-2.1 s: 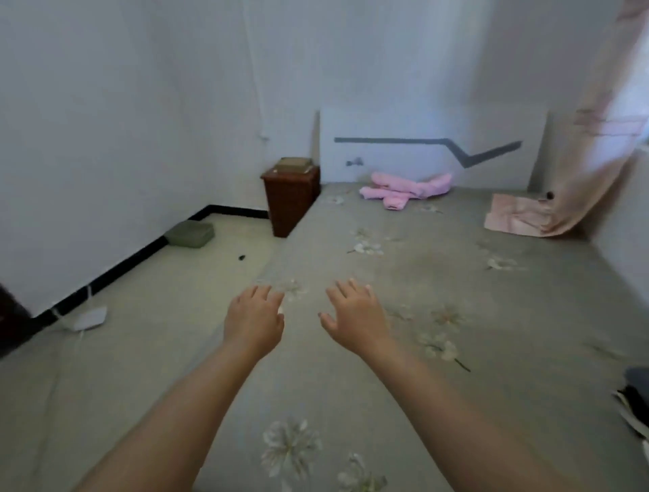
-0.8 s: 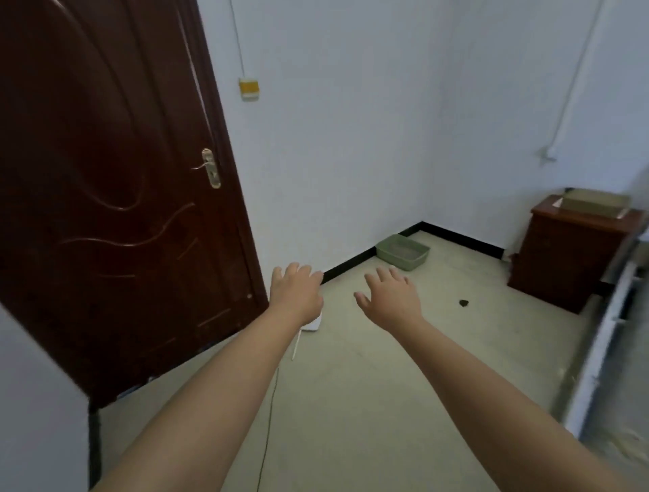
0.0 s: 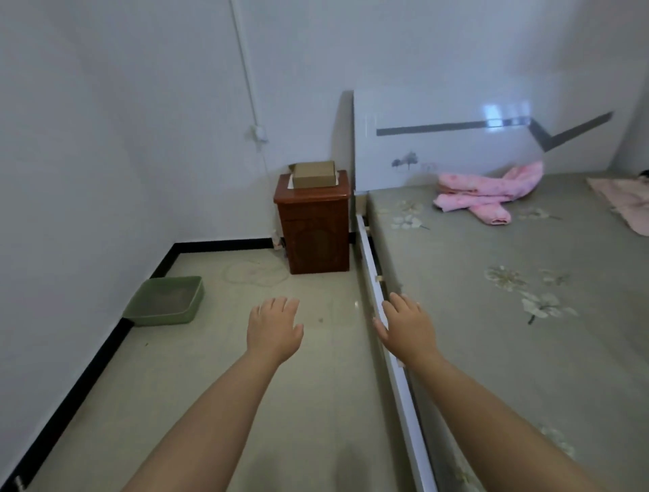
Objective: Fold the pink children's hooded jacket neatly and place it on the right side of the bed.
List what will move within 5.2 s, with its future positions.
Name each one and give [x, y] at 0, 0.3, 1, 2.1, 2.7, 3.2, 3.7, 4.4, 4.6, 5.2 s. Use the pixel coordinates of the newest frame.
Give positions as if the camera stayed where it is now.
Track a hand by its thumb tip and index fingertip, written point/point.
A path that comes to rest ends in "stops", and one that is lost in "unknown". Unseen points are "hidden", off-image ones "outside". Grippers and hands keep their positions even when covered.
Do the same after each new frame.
pink children's hooded jacket: [487, 193] [487, 193] [487, 193] [470, 206] [459, 219] [438, 240] [427, 244] [412, 238] [415, 234] [473, 249]
left hand: [301, 319]/[296, 296] [321, 228]/[320, 214] [387, 163]/[388, 160] [408, 203]/[407, 208] [424, 201]/[433, 207] [413, 212]/[415, 214] [454, 214]/[458, 211] [402, 204]/[405, 203] [412, 193]/[410, 197] [481, 194]/[496, 187]
right hand: [382, 346]/[392, 333] [376, 249]/[383, 236] [439, 174]/[448, 174] [440, 210]/[443, 209] [459, 234]/[464, 237] [444, 250]/[447, 258] [432, 246]/[437, 240] [436, 230]/[436, 233] [450, 220]/[452, 226] [514, 231]/[535, 231]

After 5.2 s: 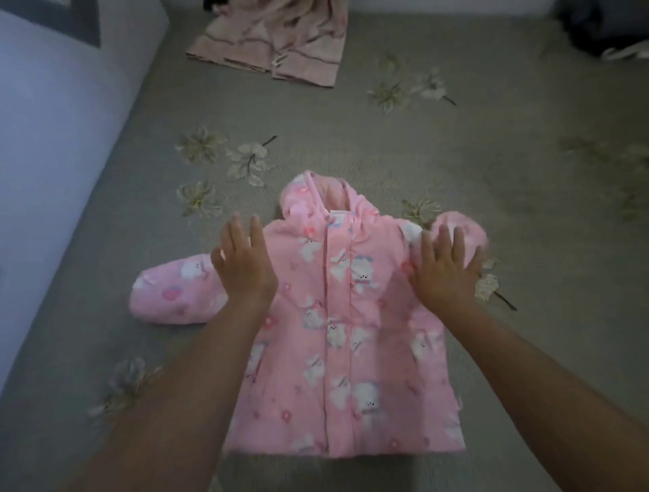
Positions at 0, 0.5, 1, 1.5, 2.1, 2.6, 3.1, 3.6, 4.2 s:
pink children's hooded jacket: [340, 314] [338, 308] [349, 308] [355, 305] [331, 317] [339, 316] [341, 313] [330, 315] [348, 315]
left hand: [256, 259]/[251, 217] [301, 408]/[298, 367] [347, 344]/[337, 312] [353, 348]/[353, 323] [228, 332]/[213, 328] [302, 300]/[288, 296] [307, 304]/[292, 302] [209, 302]/[198, 308] [339, 327]/[339, 300]
right hand: [412, 263]/[429, 231] [418, 396]/[420, 388] [443, 317]/[447, 313] [459, 302]/[467, 290] [382, 297]/[387, 278] [385, 278]/[385, 267] [385, 268]/[387, 250] [304, 324]/[311, 290] [430, 282]/[418, 277]

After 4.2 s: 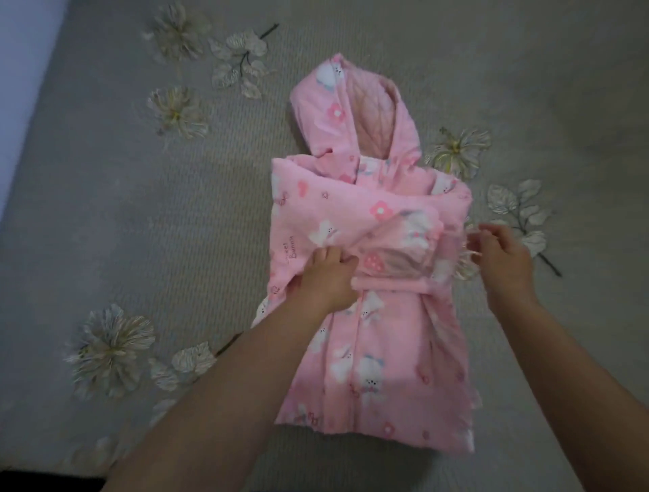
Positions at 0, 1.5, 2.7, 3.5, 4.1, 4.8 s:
pink children's hooded jacket: [365, 269] [353, 290] [364, 325] [358, 314] outside hidden
left hand: [353, 283]/[354, 250] [305, 198]/[277, 173] [336, 404]/[340, 343] [317, 410]/[331, 338] outside unknown
right hand: [477, 235]/[464, 228] [422, 275]/[398, 274] [397, 429]/[396, 347] [405, 354]/[400, 340] outside unknown

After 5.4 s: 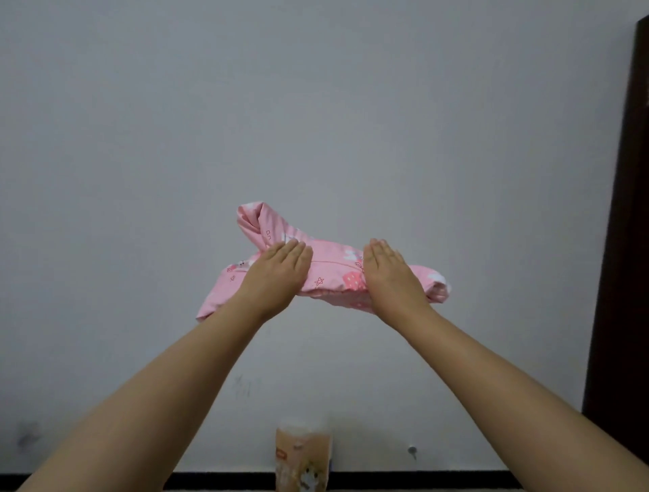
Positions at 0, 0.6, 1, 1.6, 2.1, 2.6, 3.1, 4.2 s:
pink children's hooded jacket: [333, 272] [296, 253] [216, 237] [126, 242] outside outside outside outside
left hand: [267, 285]/[287, 261] [272, 257]/[280, 238] [195, 237]/[201, 221] [107, 248]/[107, 232] outside outside outside outside
right hand: [364, 284]/[365, 236] [314, 257]/[310, 232] [231, 241]/[226, 221] [142, 246]/[133, 228] outside outside outside outside

